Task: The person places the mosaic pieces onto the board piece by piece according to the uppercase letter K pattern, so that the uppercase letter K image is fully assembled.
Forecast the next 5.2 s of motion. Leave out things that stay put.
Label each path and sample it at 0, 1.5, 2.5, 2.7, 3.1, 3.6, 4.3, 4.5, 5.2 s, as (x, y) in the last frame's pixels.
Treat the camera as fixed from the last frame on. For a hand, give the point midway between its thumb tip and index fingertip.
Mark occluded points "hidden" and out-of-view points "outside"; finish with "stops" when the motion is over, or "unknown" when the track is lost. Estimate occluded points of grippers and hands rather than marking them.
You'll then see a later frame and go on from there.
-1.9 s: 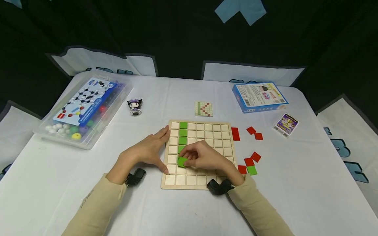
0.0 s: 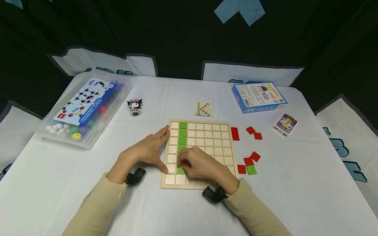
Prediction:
green square tile: (252, 170) (251, 171) (250, 154) (246, 152) (230, 150) (198, 159) (180, 176) (180, 179) (180, 180)
red square tile: (249, 161) (253, 164) hidden hidden hidden (260, 154) stops
right hand: (179, 166) (244, 169) (245, 156) (241, 152) (224, 150) (193, 158) (177, 176) (177, 179) (177, 175)

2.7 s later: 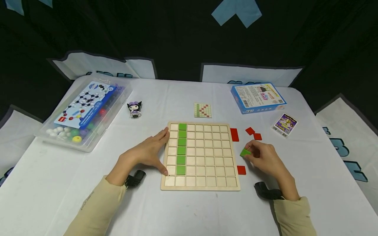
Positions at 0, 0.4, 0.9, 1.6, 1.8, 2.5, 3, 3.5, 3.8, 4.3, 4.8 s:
green square tile: (246, 153) (230, 151) (197, 160) (180, 177) (179, 181) stops
right hand: (240, 153) (224, 151) (193, 160) (177, 178) (177, 180) (177, 176) (212, 140) (246, 127) (245, 130) (244, 132) (243, 125)

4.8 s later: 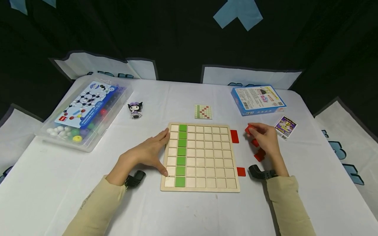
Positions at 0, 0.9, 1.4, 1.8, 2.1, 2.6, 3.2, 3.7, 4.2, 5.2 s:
red square tile: (249, 130) (196, 140) (190, 150) stops
red square tile: (255, 142) (255, 142) (255, 142) (255, 142) (255, 142) (255, 142) (255, 142) (255, 142) (257, 141) (246, 132)
right hand: (243, 126) (192, 138) (186, 147) (187, 150) (190, 150) (195, 145) (231, 128) (253, 133) (250, 141) (241, 128)

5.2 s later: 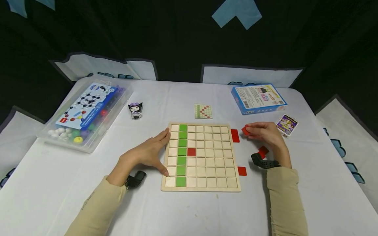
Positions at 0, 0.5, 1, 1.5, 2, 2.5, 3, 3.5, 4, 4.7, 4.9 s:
red square tile: (246, 131) (216, 131) (200, 140) (201, 144) stops
red square tile: (234, 132) (234, 132) (234, 132) (234, 132) (234, 132) (235, 132) (236, 131) (242, 131) (242, 132) (239, 129) (241, 126)
right hand: (242, 127) (213, 129) (197, 138) (196, 142) (199, 140) (216, 128) (227, 124) (239, 124) (237, 131) (236, 131) (237, 128)

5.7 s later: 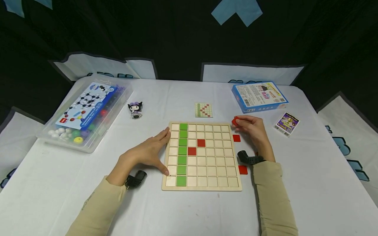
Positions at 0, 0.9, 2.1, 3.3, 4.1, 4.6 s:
red square tile: (236, 121) (209, 130) (209, 135) stops
red square tile: (236, 138) hidden hidden hidden (237, 139) (244, 127)
right hand: (229, 119) (205, 129) (205, 133) (212, 131) (232, 136) (241, 127)

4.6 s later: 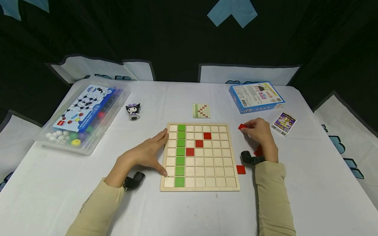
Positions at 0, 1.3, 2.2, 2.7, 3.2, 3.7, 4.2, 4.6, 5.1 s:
red square tile: (242, 127) (216, 126) (214, 129) stops
red square tile: (262, 148) (262, 148) (262, 148) (262, 148) (262, 148) (261, 140) (263, 137) (266, 135) (266, 135)
right hand: (238, 127) (212, 124) (211, 126) (227, 125) (253, 139) (255, 137) (256, 136) (260, 136) (261, 132)

